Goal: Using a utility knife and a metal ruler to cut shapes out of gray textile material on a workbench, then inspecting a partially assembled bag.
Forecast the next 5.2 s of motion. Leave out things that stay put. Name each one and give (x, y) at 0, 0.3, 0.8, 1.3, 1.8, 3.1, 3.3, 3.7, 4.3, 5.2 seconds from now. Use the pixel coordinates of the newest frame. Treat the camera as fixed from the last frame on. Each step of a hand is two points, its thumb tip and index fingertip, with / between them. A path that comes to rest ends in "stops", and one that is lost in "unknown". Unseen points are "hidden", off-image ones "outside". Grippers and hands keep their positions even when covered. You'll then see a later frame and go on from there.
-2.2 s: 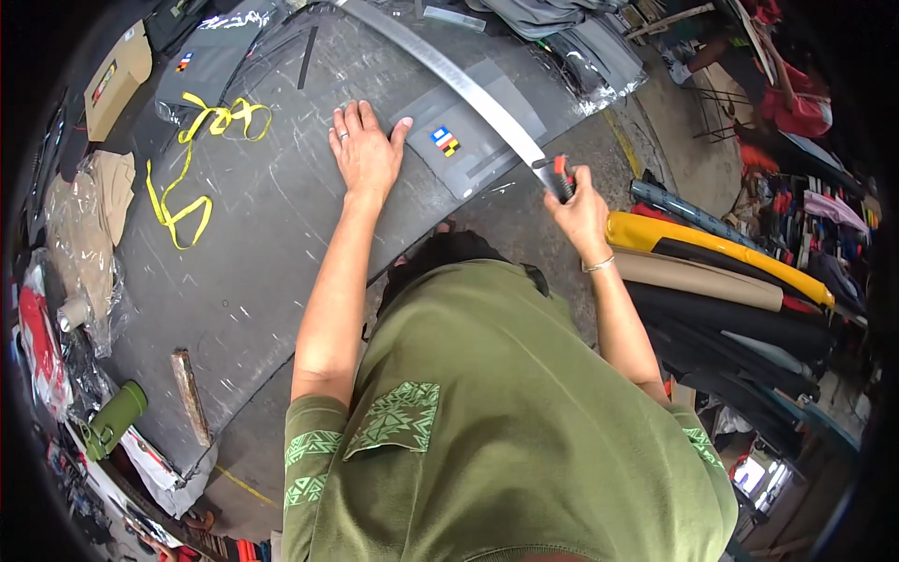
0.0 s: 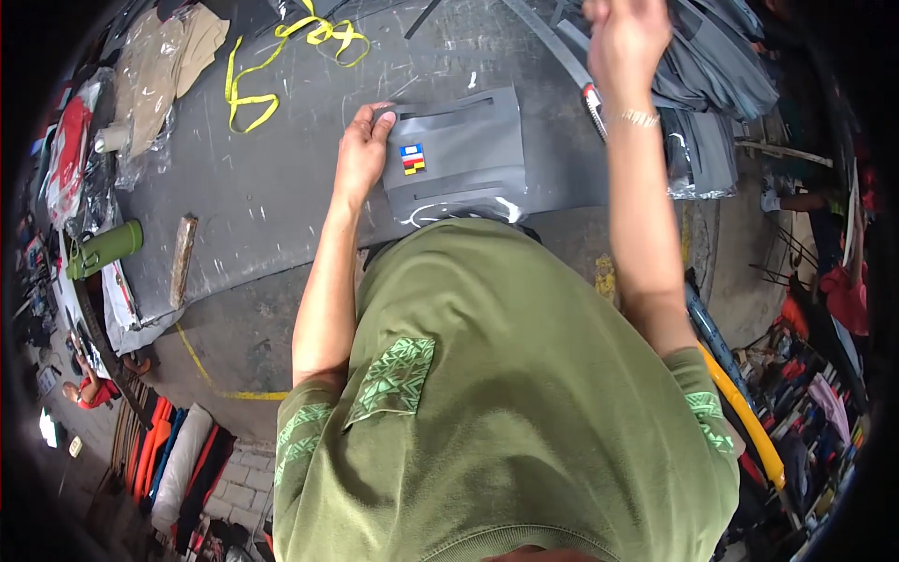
gray bag panel with flag patch: (455, 152) (451, 147) (452, 137) (431, 99) (439, 136) hidden hidden hidden (533, 160) (533, 160)
left hand: (393, 113)/(394, 107) (379, 114)/(373, 93) (387, 104)/(374, 103) (360, 89)/(352, 79) (380, 162)/(372, 160) unknown
right hand: outside (540, 0)/outside (512, 120)/(527, 92) (533, 133)/(551, 110) (544, 144)/(547, 135) unknown

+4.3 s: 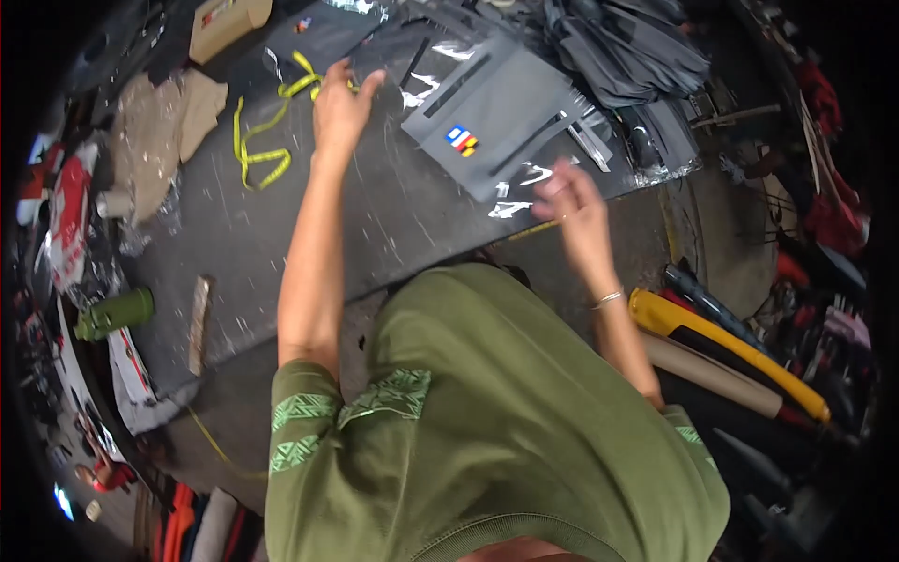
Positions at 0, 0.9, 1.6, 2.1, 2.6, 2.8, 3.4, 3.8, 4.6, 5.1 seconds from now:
long metal ruler: (536, 88) (536, 88) (536, 88) (536, 88) (544, 97) (552, 111) (496, 153) (493, 150) (489, 159) (490, 163)
utility knife with red end: (587, 143) (579, 132) (625, 120) (599, 117) (582, 124) (595, 136) (558, 261) (536, 226) stops
left hand: (388, 75)/(355, 64) (445, 221)/(433, 183) (438, 214)/(407, 173) (435, 202)/(420, 173) (448, 206)/(431, 173) (469, 200)/(455, 165) (483, 166)/(466, 132) (489, 166)/(472, 124) stops
right hand: (565, 188)/(565, 173) (586, 157)/(597, 137) (622, 135)/(613, 114) (584, 129)/(588, 118) (576, 132)/(588, 126) (585, 136)/(593, 141) (541, 259)/(547, 272) (518, 251)/(530, 222) (526, 267)/(530, 225) (527, 265)/(529, 225)

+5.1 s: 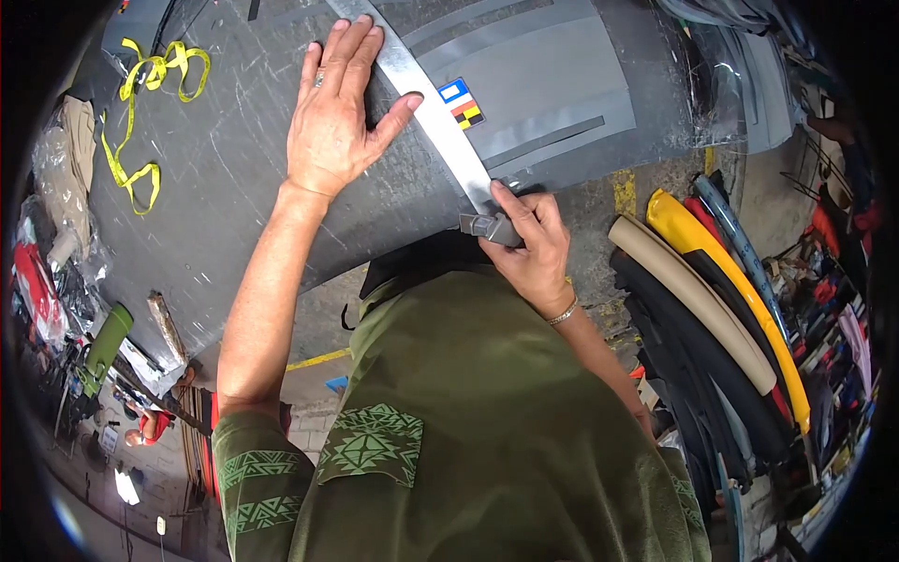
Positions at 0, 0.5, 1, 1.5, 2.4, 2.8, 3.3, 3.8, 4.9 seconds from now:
utility knife with red end: (494, 229) (492, 219) (494, 219) (501, 221) (503, 225) (505, 223) (510, 215) (496, 137) (450, 84)
right hand: (497, 233)/(499, 186) (491, 226)/(497, 182) (492, 226)/(496, 182) (497, 228)/(498, 184) (498, 228)/(498, 186) (498, 228)/(500, 185) (502, 224)/(507, 179) (517, 170)/(512, 107) (475, 120)/(457, 63)

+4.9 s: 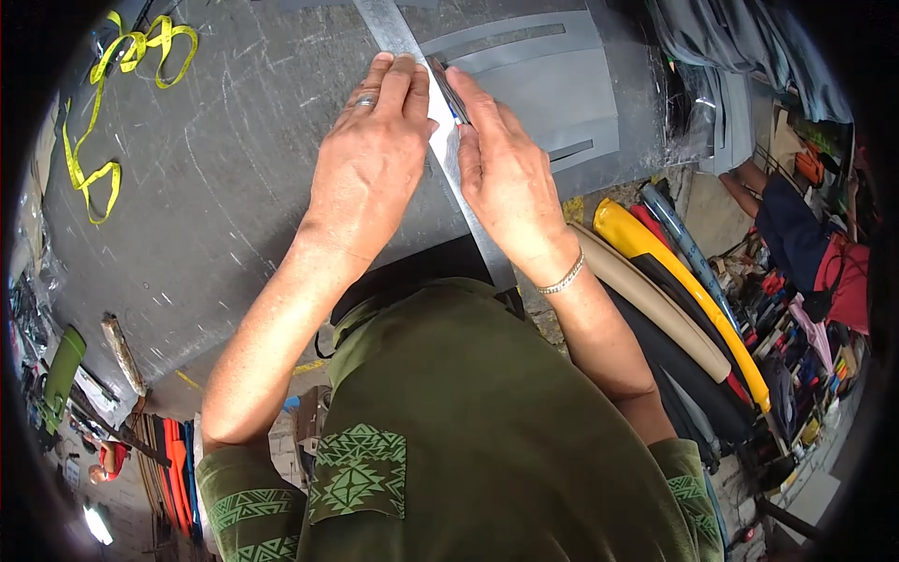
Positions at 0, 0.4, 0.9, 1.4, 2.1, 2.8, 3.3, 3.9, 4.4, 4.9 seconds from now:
utility knife with red end: (454, 98) (452, 99) (450, 96) (448, 95) (456, 98) outside (421, 19) (423, 38) (425, 39) (418, 44)
right hand: (474, 137)/(465, 77) (476, 137)/(464, 77) (470, 139)/(463, 72) (472, 142)/(465, 73) (481, 135)/(472, 64) outside outside outside outside outside

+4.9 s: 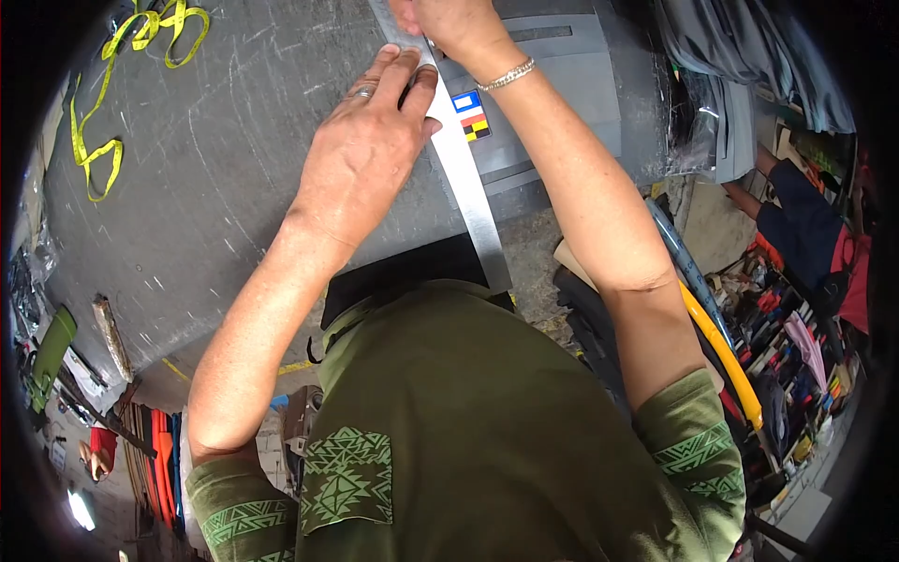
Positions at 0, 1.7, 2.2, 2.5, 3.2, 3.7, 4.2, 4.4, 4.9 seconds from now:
long metal ruler: (442, 112) (508, 37) (607, 77) (647, 157) stops
utility knife with red end: (428, 38) (610, 208) (702, 129) (794, 183) (520, 174) (478, 137) stops
gray bag panel with flag patch: (559, 91) (519, 124) (401, 142) (424, 205) (421, 218) stops
left hand: (435, 123)/(431, 75) (464, 165)/(470, 119) (329, 135)/(336, 91) (398, 136)/(395, 112) (423, 138)/(449, 89) (423, 135)/(457, 95) stops
right hand: outside (586, 219)/(607, 216) (691, 139)/(703, 124) (794, 211)/(806, 173) (515, 193)/(537, 146) (491, 172)/(496, 116) (487, 177)/(491, 118) stops

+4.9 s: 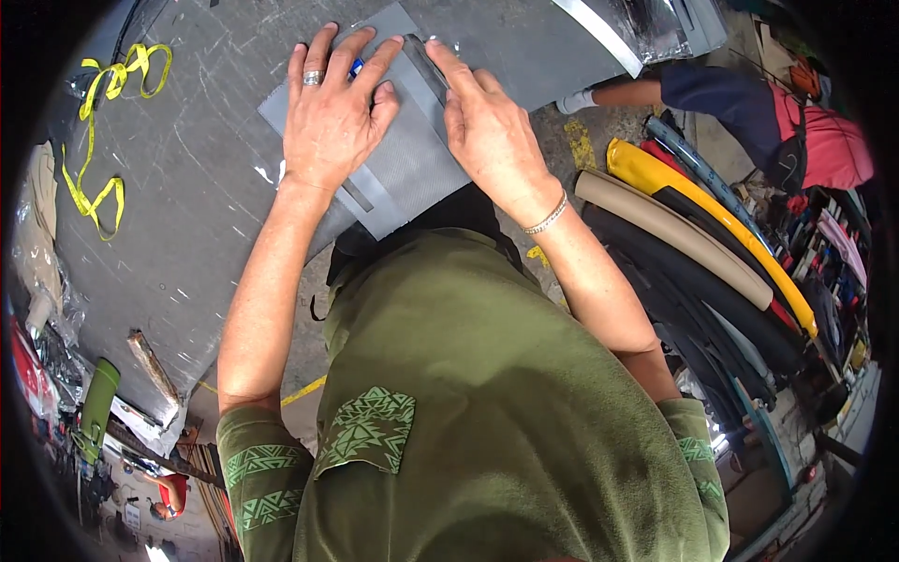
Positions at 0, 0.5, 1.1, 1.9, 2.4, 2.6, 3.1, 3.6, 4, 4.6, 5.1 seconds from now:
utility knife with red end: (435, 73) (434, 76) (429, 73) (431, 80) (430, 79) (429, 79) (430, 79) (516, 19) (543, 16) stops
gray bag panel with flag patch: (393, 130) (390, 131) (392, 129) (391, 130) (391, 130) (392, 131) (393, 133) (406, 129) (383, 72) (394, 101) (368, 106)
right hand: (458, 104)/(441, 47) (456, 105)/(437, 49) (446, 111)/(435, 55) (449, 107)/(435, 58) (447, 107)/(434, 56) (447, 107)/(433, 56) (441, 113)/(435, 50) (517, 50)/(529, 4) (382, 43)/(392, 22) (408, 26)/(412, 23) (610, 119)/(599, 135)

